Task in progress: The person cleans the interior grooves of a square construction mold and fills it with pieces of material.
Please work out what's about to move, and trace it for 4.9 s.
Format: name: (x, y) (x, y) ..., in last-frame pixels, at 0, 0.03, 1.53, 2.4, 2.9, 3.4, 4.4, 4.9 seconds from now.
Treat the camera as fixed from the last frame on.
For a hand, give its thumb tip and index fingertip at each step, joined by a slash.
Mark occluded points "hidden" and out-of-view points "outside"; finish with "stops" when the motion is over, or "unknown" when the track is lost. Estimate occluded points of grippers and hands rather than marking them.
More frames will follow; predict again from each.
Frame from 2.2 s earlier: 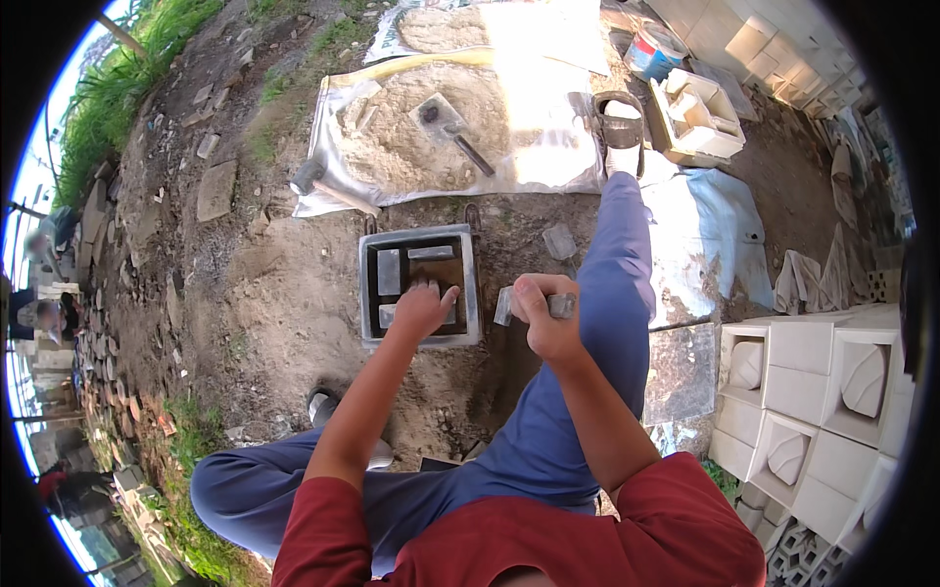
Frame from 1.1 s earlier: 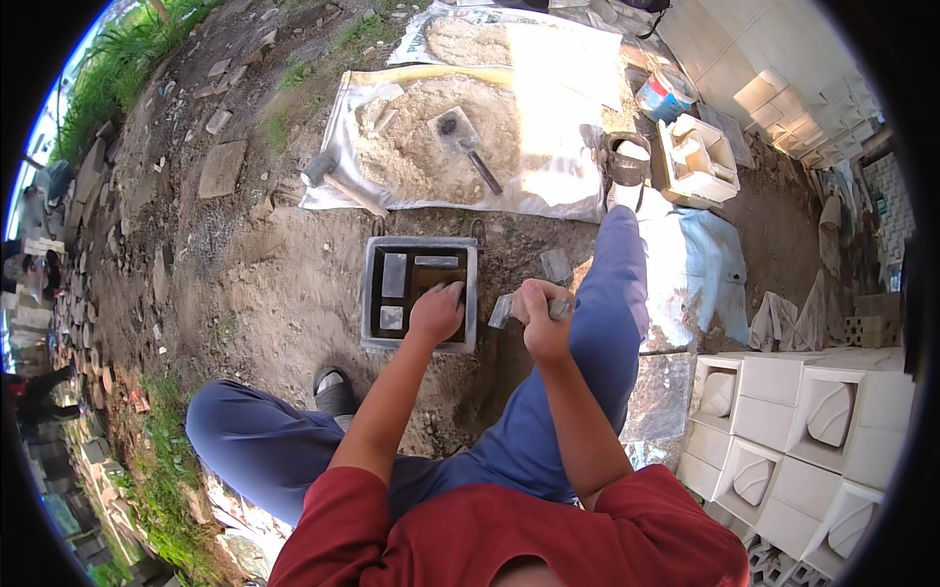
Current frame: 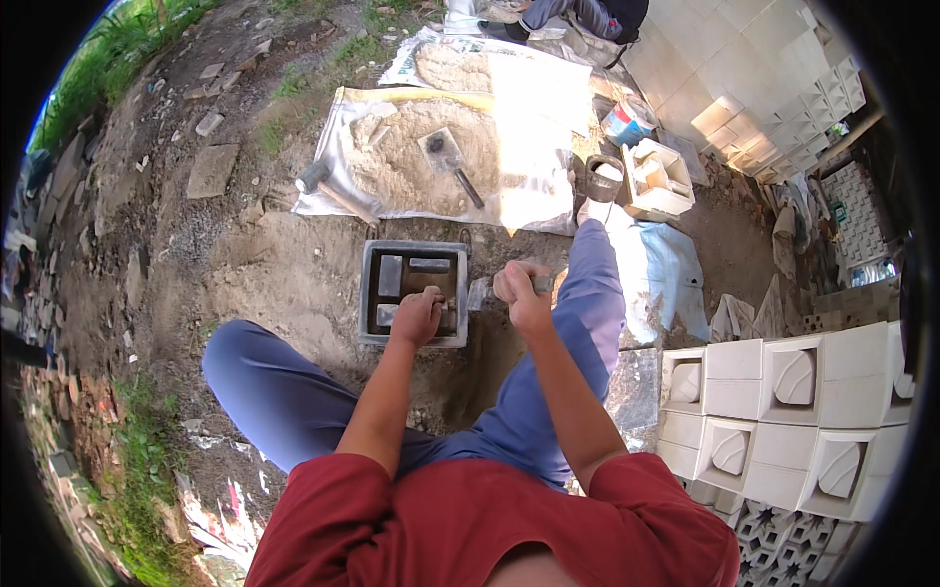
metal hand scraper: (502, 289) (500, 290) (467, 260) (471, 281) (471, 296) (468, 287) (473, 265) (469, 247)
left hand: (440, 303)/(439, 294) (437, 303)/(437, 294) (413, 310)/(393, 276) unknown
right hand: (511, 262)/(520, 293) (506, 264)/(517, 294) (450, 247)/(461, 274) (447, 271)/(460, 292) (443, 277)/(462, 303) (444, 272)/(445, 296) (462, 240)/(462, 271) (458, 221)/(460, 249)

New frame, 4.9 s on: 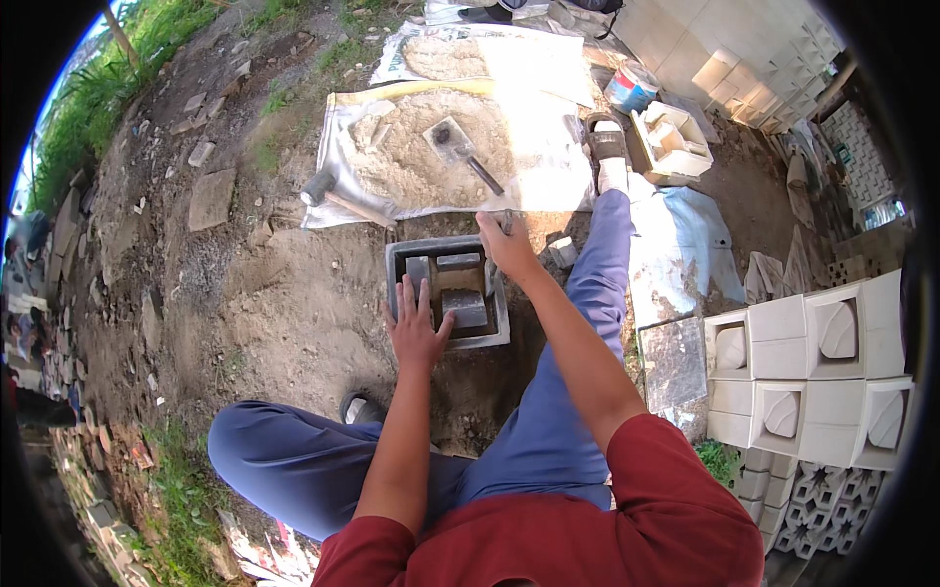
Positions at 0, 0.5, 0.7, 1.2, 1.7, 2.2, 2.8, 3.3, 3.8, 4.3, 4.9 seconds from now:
metal hand scraper: (499, 238) (499, 244) (506, 249) (504, 257) (506, 275) (512, 286) (507, 285) (505, 302) (498, 316) (481, 318) (489, 311)
right hand: (484, 212)/(490, 242) (483, 221)/(488, 246) (490, 221)/(491, 244) (486, 231)/(490, 258) (484, 250)/(491, 281) (495, 255)/(498, 294) (506, 251)/(507, 288) (538, 282)/(549, 309) (487, 315)/(514, 323) (461, 311)/(484, 325) (468, 303)/(496, 320)

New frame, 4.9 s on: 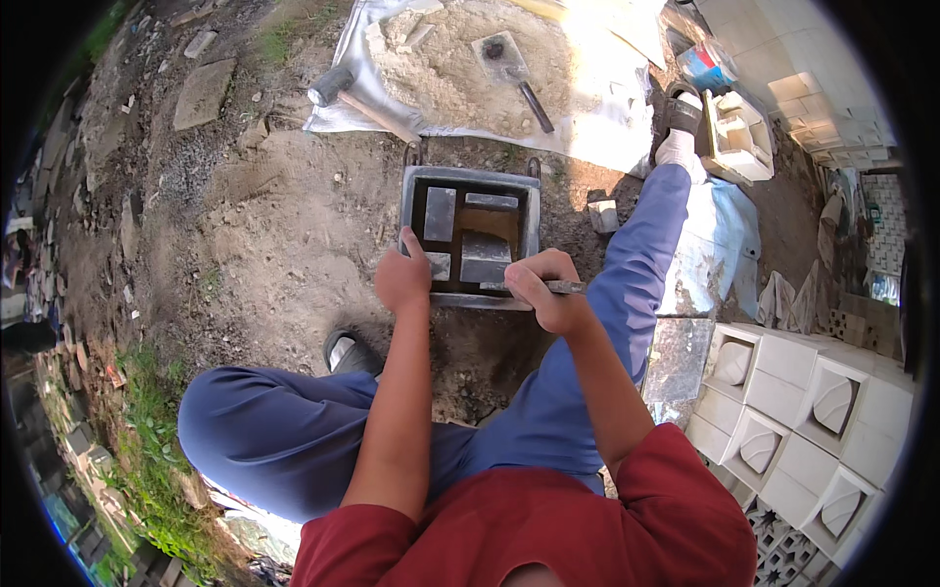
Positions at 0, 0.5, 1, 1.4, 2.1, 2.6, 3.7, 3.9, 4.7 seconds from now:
metal hand scraper: (532, 286) (520, 299) (504, 292) (487, 293) (460, 280) (438, 285) (598, 255) (588, 255) (560, 241)
left hand: (409, 231)/(405, 258) (408, 231)/(404, 260) (406, 233)/(405, 258) (398, 243)/(406, 248) (356, 258)/(382, 230) (358, 253)/(386, 226) (473, 257)/(433, 206) (478, 266)/(439, 206) (479, 268)/(441, 204)
right hand: (509, 273)/(535, 298) (499, 291)/(526, 310) (478, 281)/(503, 300) (460, 284)/(479, 300) (436, 271)/(457, 290) (409, 272)/(433, 292) (639, 204)/(625, 250) (619, 198)/(614, 244) (560, 220)/(551, 251)

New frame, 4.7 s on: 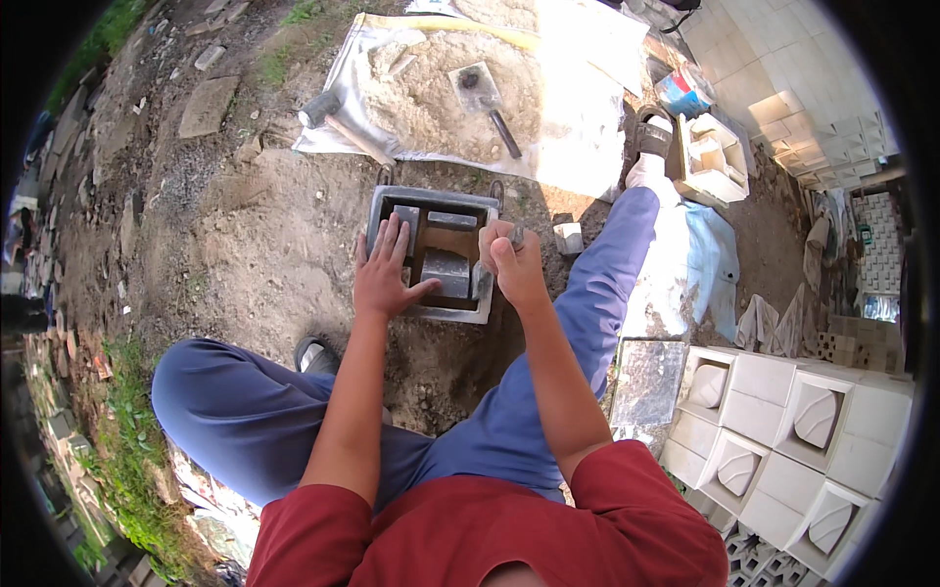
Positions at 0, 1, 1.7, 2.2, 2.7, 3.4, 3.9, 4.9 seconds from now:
metal hand scraper: (502, 249) (489, 260) (504, 253) (498, 233) (513, 208) (508, 204) (498, 202) (507, 210)
right hand: (498, 228)/(497, 261) (511, 242)/(500, 273) (531, 231)/(517, 265) (538, 197)/(518, 240) (552, 184)/(525, 222) (540, 182)/(515, 215) (541, 182)/(513, 215) (554, 162)/(523, 208)

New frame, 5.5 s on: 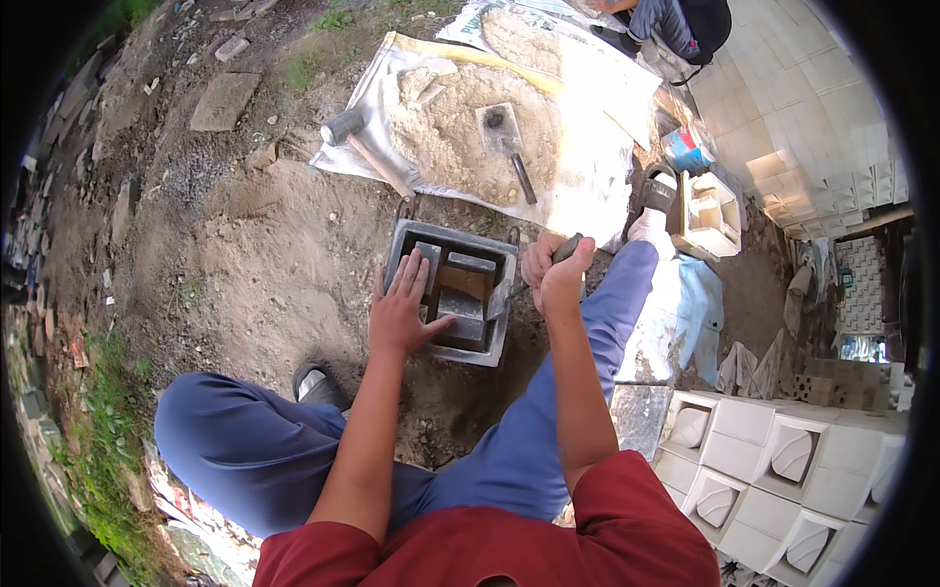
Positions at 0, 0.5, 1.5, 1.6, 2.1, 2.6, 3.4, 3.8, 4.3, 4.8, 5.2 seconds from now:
metal hand scraper: (532, 274) (531, 301) (561, 331) (569, 337) (517, 350) (486, 358) (475, 351) (461, 338) (458, 351) (469, 338) (474, 343)
left hand: (453, 319)/(423, 258) (456, 317)/(428, 256) (445, 306)/(418, 255) (442, 300)/(413, 254) (403, 270)/(370, 275) (405, 272)/(378, 286) (407, 271)/(386, 291) (394, 271)/(388, 286) (391, 270)/(392, 279) stops
right hand: (594, 234)/(552, 272) (583, 303)/(535, 308) (625, 355)/(559, 336) (645, 367)/(574, 341) (638, 362)/(559, 365) (539, 387)/(521, 379) (515, 369)/(511, 367) (471, 335)/(480, 343) (457, 346)/(469, 352) (486, 332)/(491, 342) (511, 343)/(513, 353)

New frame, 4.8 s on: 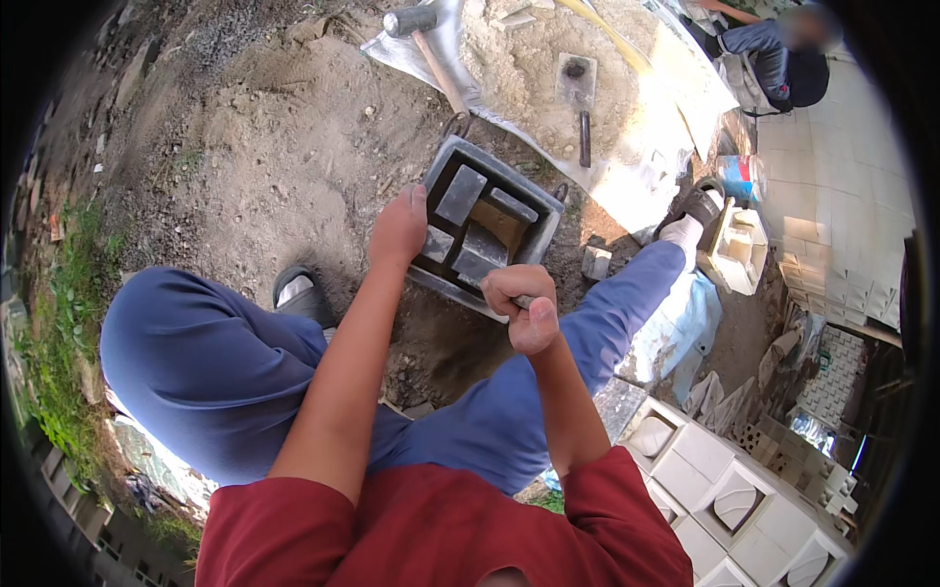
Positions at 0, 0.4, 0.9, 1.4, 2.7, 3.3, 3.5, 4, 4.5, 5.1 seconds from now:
metal hand scraper: (514, 299) (518, 307) (513, 310) (502, 303) (464, 285) (452, 276) (453, 282) (513, 290) (556, 300) (503, 268)
left hand: (419, 188)/(416, 195) (415, 187)/(413, 194) (418, 186)/(414, 196) (412, 186)/(415, 193) (369, 185)/(395, 175) (376, 183)/(403, 174) (374, 182)/(401, 174) (392, 177)/(409, 180) (440, 195)/(420, 181) (432, 186)/(420, 189)
right hand: (548, 304)/(529, 307) (573, 327)/(549, 326) (562, 342)/(540, 337) (534, 317)/(514, 317) (514, 314)/(490, 307) (497, 300)/(480, 297) (499, 308)/(477, 299) (603, 320)/(531, 315) (626, 298)/(570, 306) (562, 240)/(518, 256)

